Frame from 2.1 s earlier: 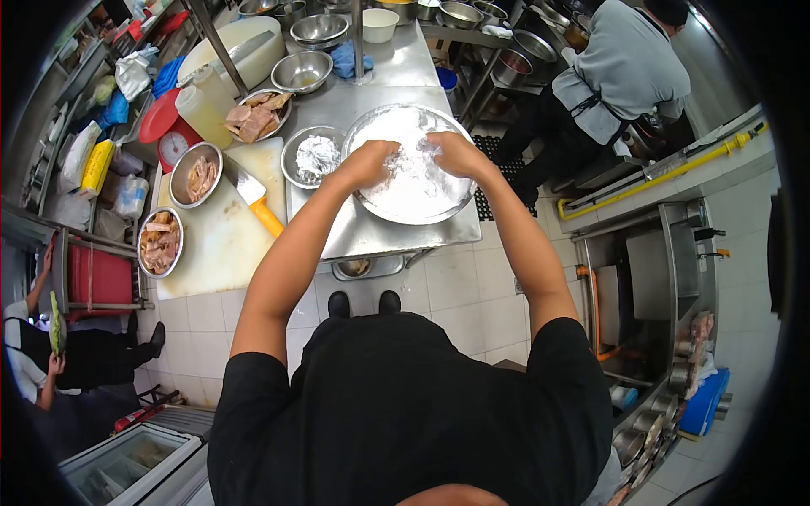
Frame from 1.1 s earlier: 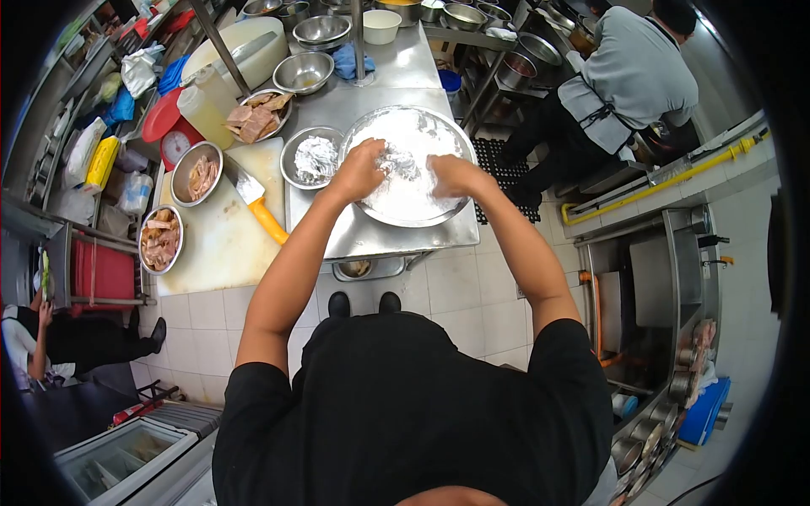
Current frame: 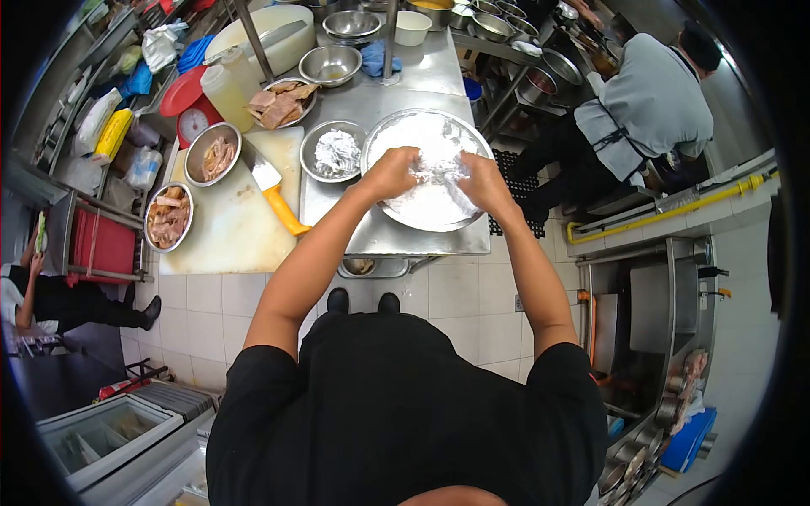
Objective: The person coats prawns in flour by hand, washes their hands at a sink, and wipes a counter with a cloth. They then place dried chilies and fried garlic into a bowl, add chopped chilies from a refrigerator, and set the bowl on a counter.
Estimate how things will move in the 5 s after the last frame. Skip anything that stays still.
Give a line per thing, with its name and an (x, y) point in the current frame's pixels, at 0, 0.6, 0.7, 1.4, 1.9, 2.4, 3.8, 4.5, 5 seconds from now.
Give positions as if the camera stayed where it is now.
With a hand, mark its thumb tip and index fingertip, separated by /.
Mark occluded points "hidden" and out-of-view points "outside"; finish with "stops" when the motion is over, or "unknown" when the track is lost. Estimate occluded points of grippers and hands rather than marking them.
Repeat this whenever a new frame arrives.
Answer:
large steel bowl of flour: (427, 170) (427, 170) (427, 170) (427, 170) (427, 170) (434, 168) (386, 280) hidden hidden
flour-coated prawns: (438, 168) (434, 163) (435, 151) (329, 147) (339, 149) stops
left hand: (418, 181)/(422, 163) (419, 173)/(425, 158) (421, 162)/(427, 141) (330, 144)/(329, 129) (324, 149)/(324, 138) (320, 149)/(325, 124) (364, 114)/(376, 101) (281, 263)/(292, 251) (190, 322)/(192, 315)
right hand: (458, 180)/(455, 157) (454, 174)/(449, 158) (458, 167)/(453, 151) (409, 147)/(402, 141) (451, 157)/(449, 141) (483, 179)/(500, 179) (393, 314)/(388, 318) (445, 268)/(441, 270) (371, 154)/(371, 162)

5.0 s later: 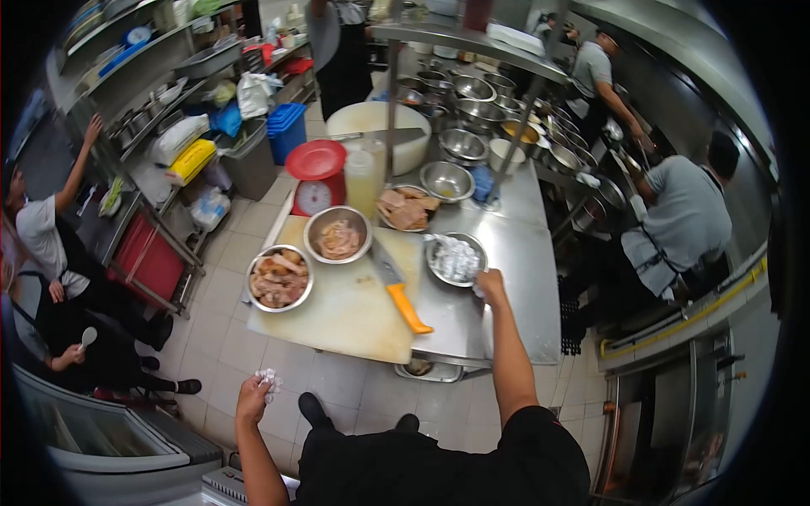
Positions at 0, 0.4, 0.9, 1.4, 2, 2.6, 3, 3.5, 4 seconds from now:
flour-coated prawns: (456, 258) (487, 267) (308, 227) (200, 201) (236, 145) (295, 90) (331, 62) (390, 52) (431, 55)
small steel bowl for floured prawns: (456, 259) (485, 269) (301, 230) (197, 198) (234, 143) (294, 90) (330, 61) (389, 52) (430, 56)
left hand: (270, 384)/(274, 378) (226, 380)/(227, 382) (217, 331)/(220, 331) (198, 290)/(202, 291) (210, 225)/(212, 228) (254, 152)/(256, 155) (256, 142)/(256, 144) (283, 115)/(283, 116) (307, 94)/(307, 95)
right hand: (479, 272)/(477, 279) (517, 296)/(509, 305) (359, 263)/(355, 266) (233, 218)/(231, 223) (253, 171)/(252, 174) (309, 114)/(306, 116) (342, 79)/(340, 82) (396, 68)/(397, 73) (438, 71)/(438, 76)

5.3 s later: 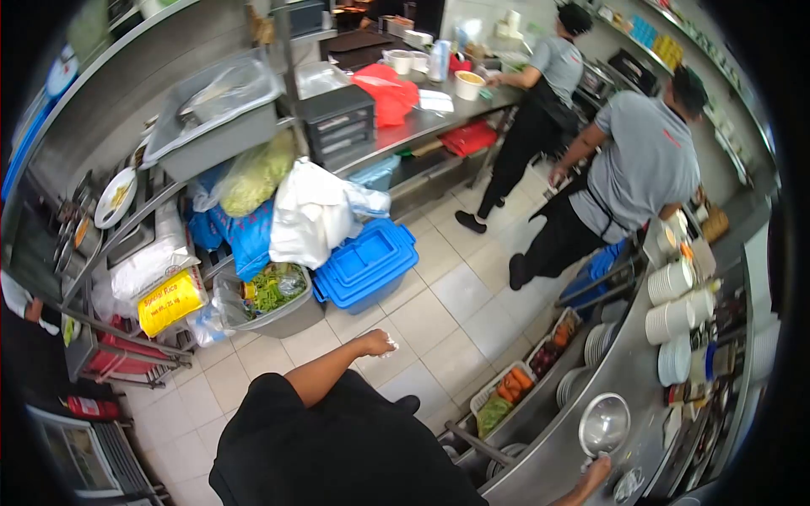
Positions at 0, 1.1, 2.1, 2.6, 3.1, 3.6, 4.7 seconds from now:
left hand: (395, 349)/(385, 352) (134, 454)/(134, 442) unknown
right hand: (601, 454)/(596, 452) (125, 306)/(127, 310) unknown

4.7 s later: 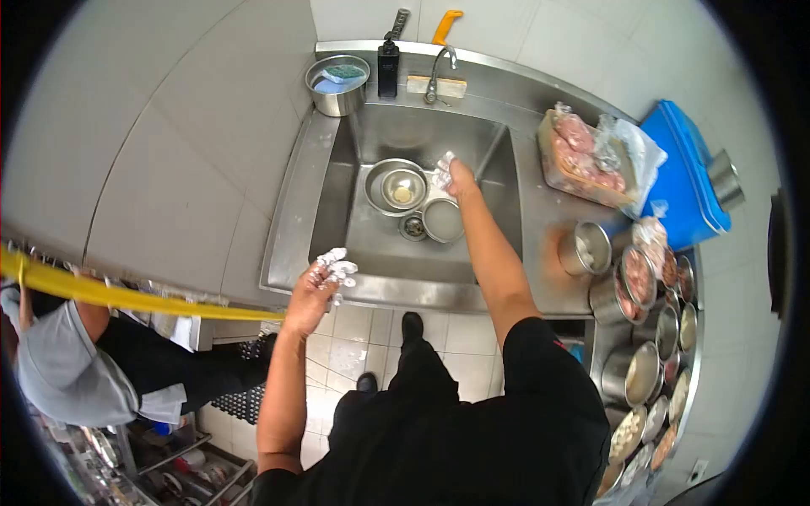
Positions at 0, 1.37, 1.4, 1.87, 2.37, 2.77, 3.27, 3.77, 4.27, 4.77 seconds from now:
chrome faucet handle: (430, 95) (430, 95) (430, 95) (453, 96) hidden hidden hidden hidden hidden hidden
left hand: (340, 281)/(344, 255) (450, 129)/(448, 129) (452, 127)/(449, 128) (366, 263)/(364, 251) outside outside outside outside outside outside
right hand: (446, 155)/(441, 156) (433, 107)/(431, 108) (433, 106)/(430, 105) (439, 122)/(440, 110) (283, 413)/(279, 406) outside outside outside outside unknown

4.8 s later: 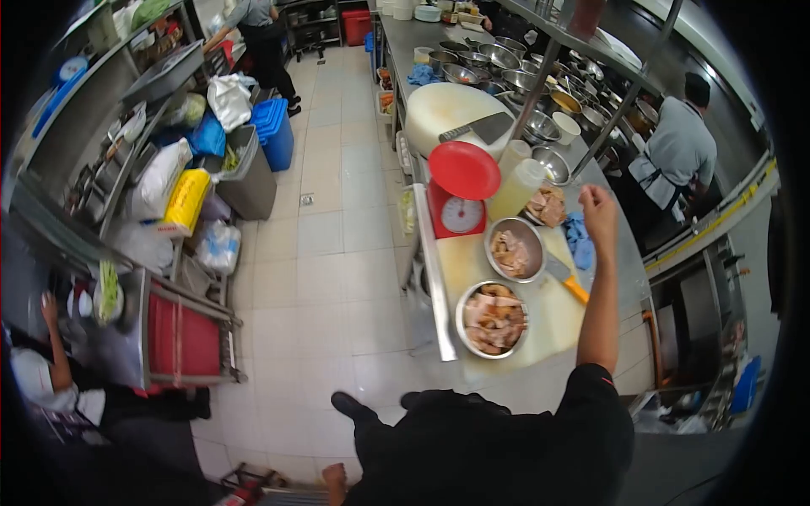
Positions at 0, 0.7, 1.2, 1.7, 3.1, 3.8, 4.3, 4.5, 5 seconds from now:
light blue cloth: (425, 76) (425, 76) (425, 76) (418, 73) (470, 52) (436, 28) (444, 31) (420, 31) (395, 25)
yellow food scraps: hidden hidden hidden hidden (417, 32) (417, 32) (417, 32) (416, 32) (377, 39)
left hand: (341, 466)/(339, 467) (237, 292)/(244, 295) (240, 257)/(240, 261) (269, 150)/(266, 150) (350, 72)/(353, 74) (361, 56)/(363, 58) (367, 39)/(372, 42) (376, 30)/(381, 31) (374, 34)/(380, 34)
right hand: (583, 191)/(584, 190) (288, 177)/(300, 175) (360, 74)/(373, 71) (408, 70)/(420, 67) (470, 42)/(476, 42) (439, 19)/(444, 20) (443, 28)/(443, 25) (420, 30)/(418, 25) (398, 22)/(401, 18)

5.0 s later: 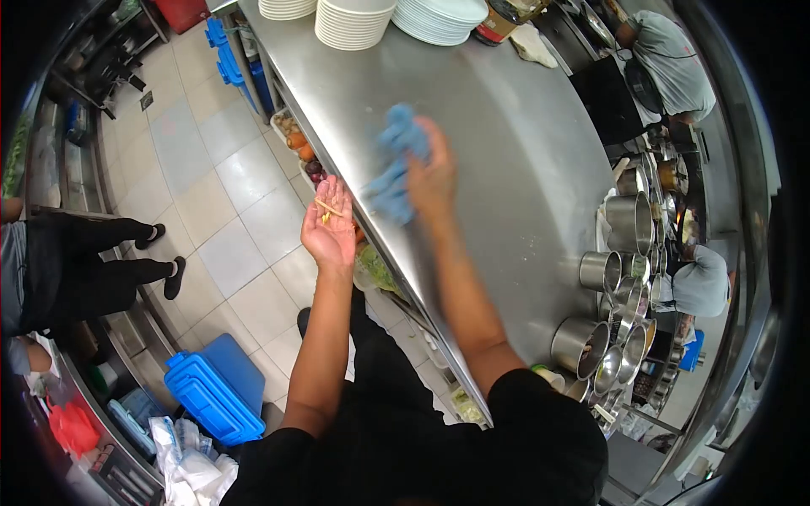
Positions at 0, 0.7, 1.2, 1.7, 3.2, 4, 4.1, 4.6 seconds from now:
light blue cloth: (397, 164) (519, 244) (464, 217) (421, 238) (411, 483) outside outside outside
yellow food scraps: (328, 214) (335, 244) (340, 233) (316, 261) (355, 443) hidden hidden hidden
left hand: (310, 204)/(323, 182) (330, 229)/(346, 213) (336, 221)/(352, 208) (320, 250)/(339, 238) (352, 443)/(361, 446) outside outside (317, 493)/(310, 485)
right hand: (411, 152)/(418, 121) (526, 235)/(541, 212) (461, 230)/(467, 207) (408, 228)/(406, 201) (417, 471)/(416, 459) (356, 495)/(351, 482) outside outside

